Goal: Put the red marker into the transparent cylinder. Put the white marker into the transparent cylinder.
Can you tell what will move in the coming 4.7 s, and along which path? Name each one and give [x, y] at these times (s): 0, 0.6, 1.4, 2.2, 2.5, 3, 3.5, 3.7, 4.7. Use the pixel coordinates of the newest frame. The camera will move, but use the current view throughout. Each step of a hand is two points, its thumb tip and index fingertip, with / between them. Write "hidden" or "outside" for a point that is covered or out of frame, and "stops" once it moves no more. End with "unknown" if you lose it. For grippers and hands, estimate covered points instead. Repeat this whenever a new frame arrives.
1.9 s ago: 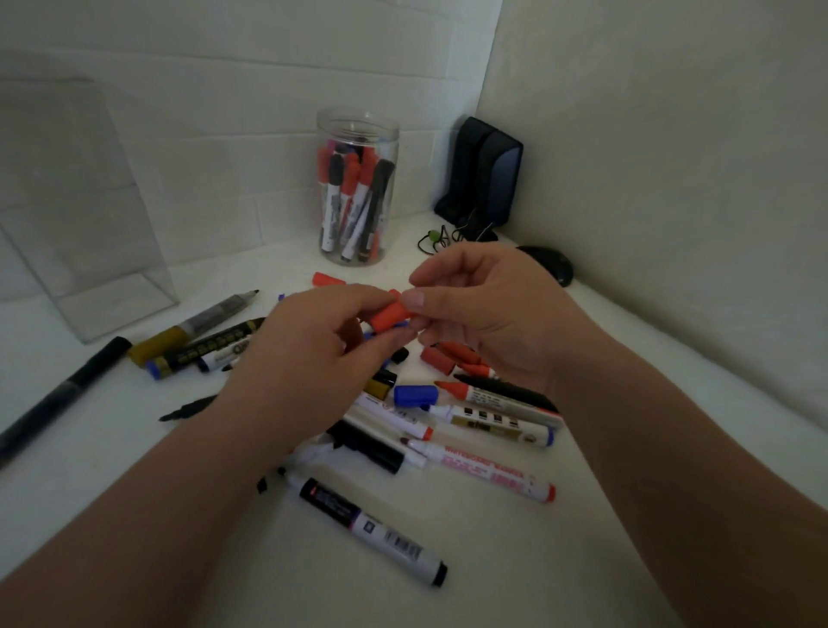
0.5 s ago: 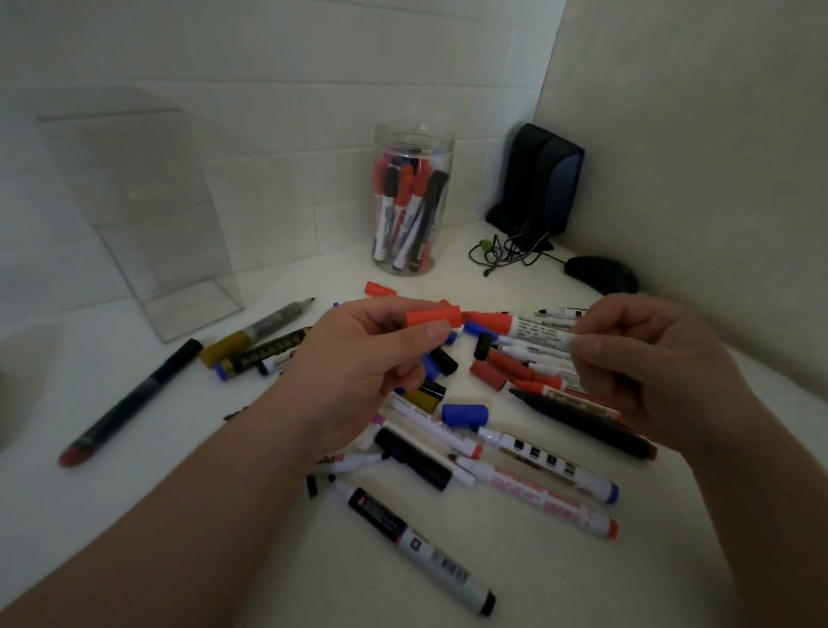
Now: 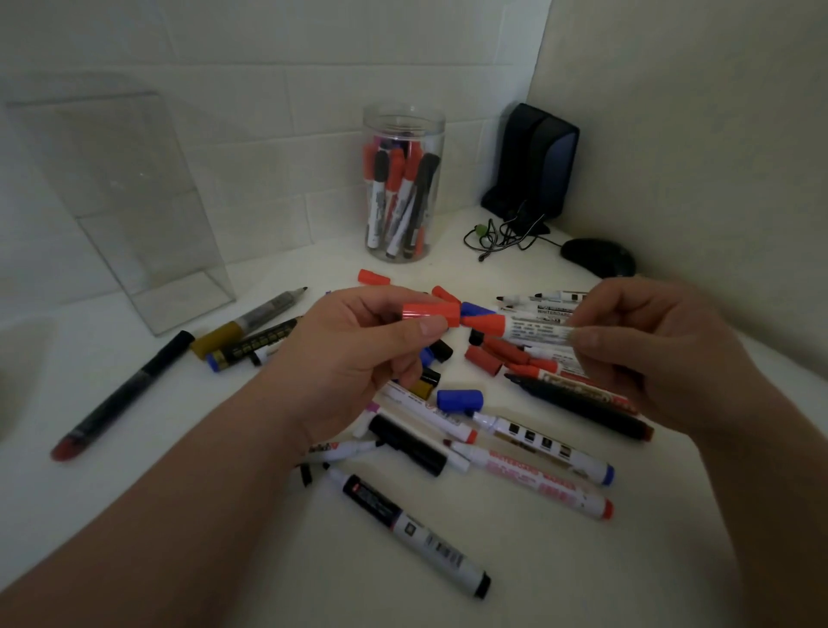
red whiteboard marker: [550, 333] [522, 344] [466, 352] [419, 214] [422, 10] [401, 144] hidden hidden hidden
bright red marker cap: [431, 313] [435, 326] [414, 319] [455, 148] outside [415, 95] hidden hidden hidden
left hand: [436, 329]/[458, 315] [455, 325]/[458, 347] [439, 294]/[434, 326] [341, 240]/[328, 300] [350, 254]/[332, 305] [349, 269]/[334, 308] [343, 266]/[321, 307] [361, 274]/[339, 316] [408, 315]/[384, 342]
right hand: [586, 335]/[569, 334] [510, 358]/[506, 342] [473, 355]/[465, 372] [432, 161]/[453, 100] outside [405, 95]/[411, 104] [401, 84]/[417, 125] [465, 223]/[470, 236] [491, 472]/[517, 468]

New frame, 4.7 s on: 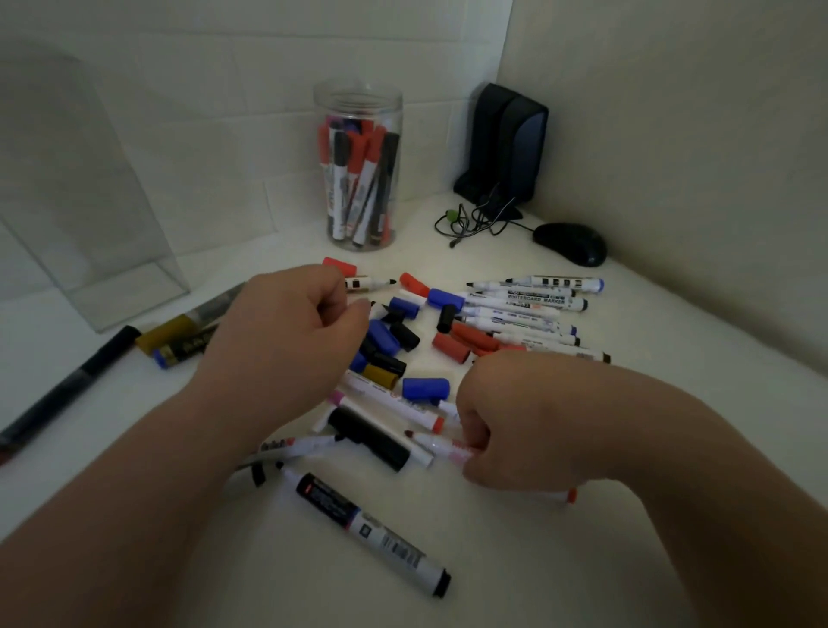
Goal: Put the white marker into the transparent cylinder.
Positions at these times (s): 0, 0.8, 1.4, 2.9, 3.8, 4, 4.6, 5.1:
white marker with pink-red lettering: [485, 464] [551, 328] [506, 314] [470, 281] [467, 286] [530, 235] [501, 369] [499, 397]
dark red marker cap: [450, 347] [456, 346] [380, 283] [369, 295] [339, 264] [365, 311] [431, 438] [442, 448]
left hand: [365, 301]/[337, 329] [458, 335]/[465, 337] [374, 300]/[390, 270] [402, 296]/[413, 280] [351, 252]/[382, 253] [375, 290]/[384, 276] [448, 453]/[443, 429] [466, 464]/[460, 443]
right hand: [455, 462]/[481, 456] [536, 301]/[546, 319] [494, 305]/[478, 308] [491, 286]/[473, 272] [485, 289]/[480, 300] [548, 245]/[543, 250] [508, 387]/[527, 373] [591, 259]/[608, 267]

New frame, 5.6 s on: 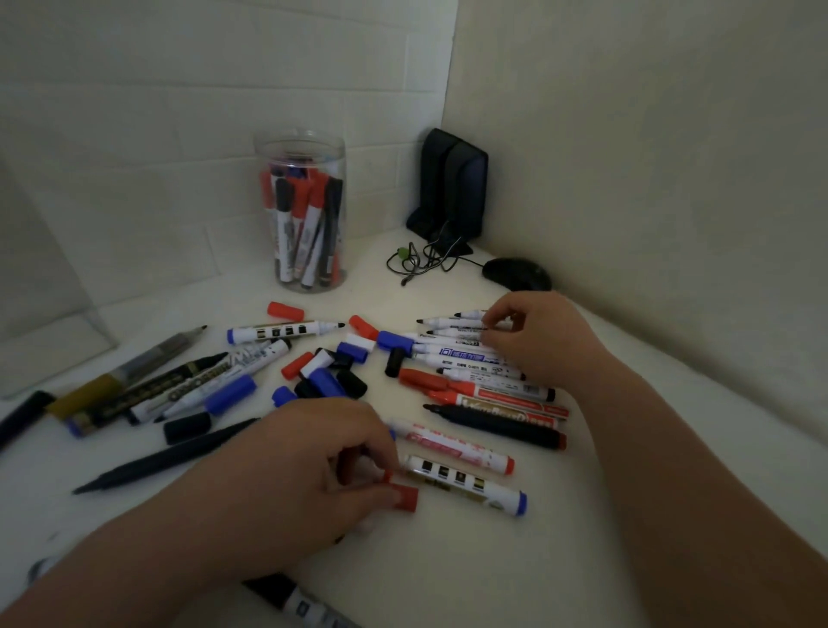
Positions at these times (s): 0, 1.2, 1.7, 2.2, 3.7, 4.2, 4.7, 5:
slim white marker: [472, 339] [438, 270] [288, 333] [222, 330] [327, 359] [333, 373] [336, 307] [332, 324]
white marker cap: [317, 363] [317, 363] hidden hidden [386, 327] [378, 356] [418, 291] [413, 304]
left hand: [412, 490]/[401, 472] [246, 307]/[251, 314] [265, 302]/[309, 321] [206, 289]/[228, 278] [347, 357]/[363, 328] [344, 374]/[356, 339] [193, 273]/[284, 300] [273, 326]/[304, 326]
right hand: [479, 330]/[480, 320] [481, 312]/[481, 304] [377, 334]/[371, 350] [345, 329]/[327, 325] [405, 340]/[399, 318] [385, 339]/[388, 363] [431, 297]/[411, 287] [414, 297]/[400, 318]

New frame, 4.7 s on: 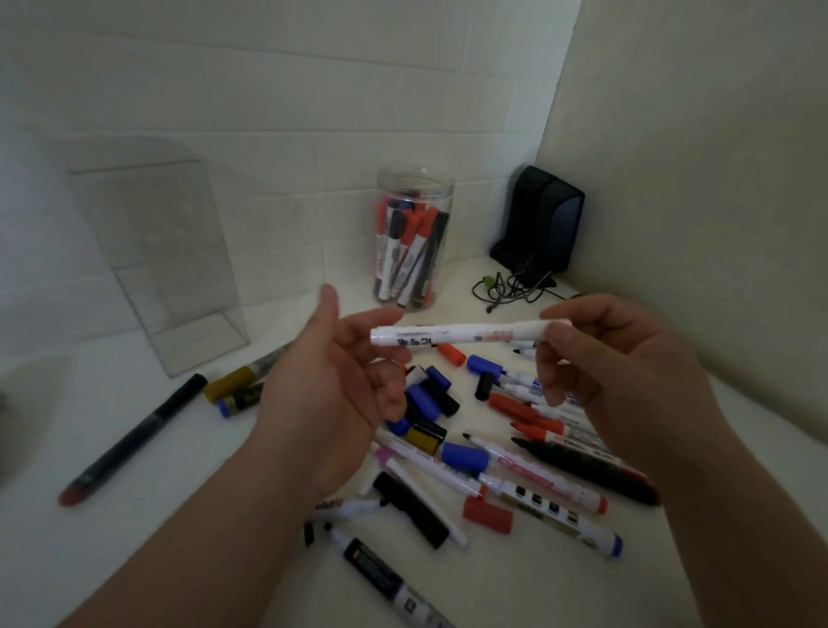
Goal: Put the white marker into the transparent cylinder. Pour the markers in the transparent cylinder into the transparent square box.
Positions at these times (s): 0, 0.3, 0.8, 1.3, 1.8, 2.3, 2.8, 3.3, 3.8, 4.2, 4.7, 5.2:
slim white marker: [463, 334] [461, 349] [418, 295] [422, 136] hidden hidden hidden hidden hidden hidden hidden hidden
white marker cap: [550, 329] [545, 342] [471, 242] [441, 91] hidden hidden hidden hidden hidden hidden hidden hidden
transparent cylinder of markers: [411, 240] [411, 240] [411, 240] [411, 240] [402, 240] [412, 205] [374, 247] [261, 230] outside [42, 257] [64, 287] [64, 287]
transparent square box with hinged lid: [166, 262] [166, 262] [166, 262] [166, 262] [166, 262] [166, 262] [166, 262] [166, 262] [165, 258] [256, 214] [327, 181] [451, 242]
left hand: [348, 293]/[413, 322] [413, 345]/[435, 348] [392, 324]/[393, 310] [344, 307]/[366, 318] [359, 311]/[374, 320] [359, 316]/[376, 324] [390, 315]/[314, 265] [306, 306]/[190, 220] [9, 328]/outside [102, 317]/outside [64, 262]/outside [297, 305]/[280, 304]
right hand: [555, 334]/[533, 323] [540, 333]/[518, 349] [435, 262]/[460, 209] [424, 108]/[433, 79] [387, 178]/[416, 163] [390, 145]/[469, 103] [329, 165]/[421, 100] [162, 236]/[241, 184] [22, 291]/[213, 217] [184, 218]/[305, 190] [284, 205]/[386, 156] [407, 243]/[489, 223]

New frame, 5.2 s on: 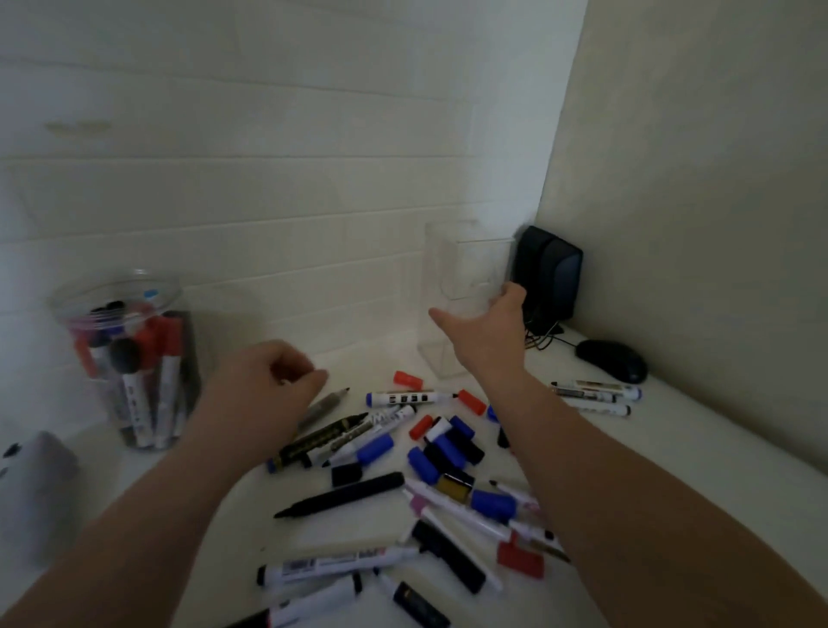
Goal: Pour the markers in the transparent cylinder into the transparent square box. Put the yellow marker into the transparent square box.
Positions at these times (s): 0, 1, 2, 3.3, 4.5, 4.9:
yellow marker with silver barrel: [317, 410] [317, 410] [317, 410] [313, 410] [409, 450] [421, 462]
yellow marker cap: [454, 488] [454, 488] [454, 488] [449, 487] [489, 431] [472, 455]
left hand: [338, 368]/[324, 368] [472, 330]/[438, 282] [237, 372]/[235, 386] [313, 410]/[303, 398] [432, 452]/[433, 425] [443, 468]/[449, 448]
right hand: [428, 305]/[498, 283] [526, 207]/[541, 160] [567, 395]/[567, 396] [450, 483]/[449, 485] [479, 451]/[476, 433] [470, 470]/[453, 450]

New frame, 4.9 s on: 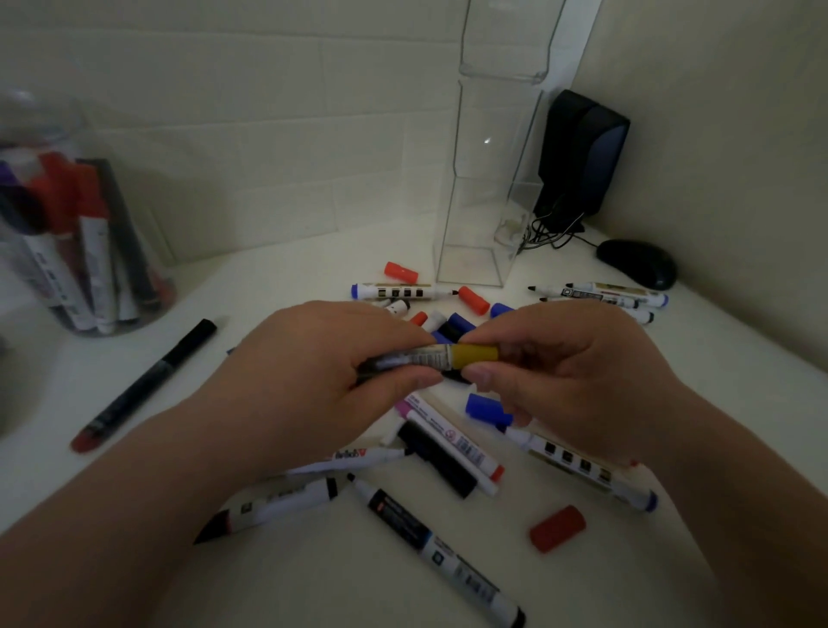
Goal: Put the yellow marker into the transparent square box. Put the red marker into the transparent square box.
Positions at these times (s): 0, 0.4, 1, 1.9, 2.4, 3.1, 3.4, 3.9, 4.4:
yellow marker with silver barrel: [411, 360] [416, 352] [427, 325] [532, 81] [492, 225] stops
yellow marker cap: [475, 355] [465, 350] [512, 294] [590, 7] [510, 173] [509, 181] stops
small red marker cap: [418, 319] [418, 319] [418, 319] [418, 319] [418, 319] [408, 326] [402, 318] [413, 320] [388, 330]
left hand: [439, 367]/[447, 345] [435, 358]/[442, 340] [338, 231]/[405, 304] [415, 326]/[407, 343] [371, 295]/[369, 323] [228, 244]/[203, 283] [232, 239]/[208, 282] [401, 344]/[419, 291] [408, 353]/[414, 310]
right hand: [473, 371]/[453, 347] [468, 327]/[458, 362] [521, 289]/[489, 299] [571, 22]/outside [500, 163]/[503, 160] [402, 324]/[417, 305] [396, 323]/[402, 312] [428, 325]/[424, 271] [619, 251]/[615, 250]

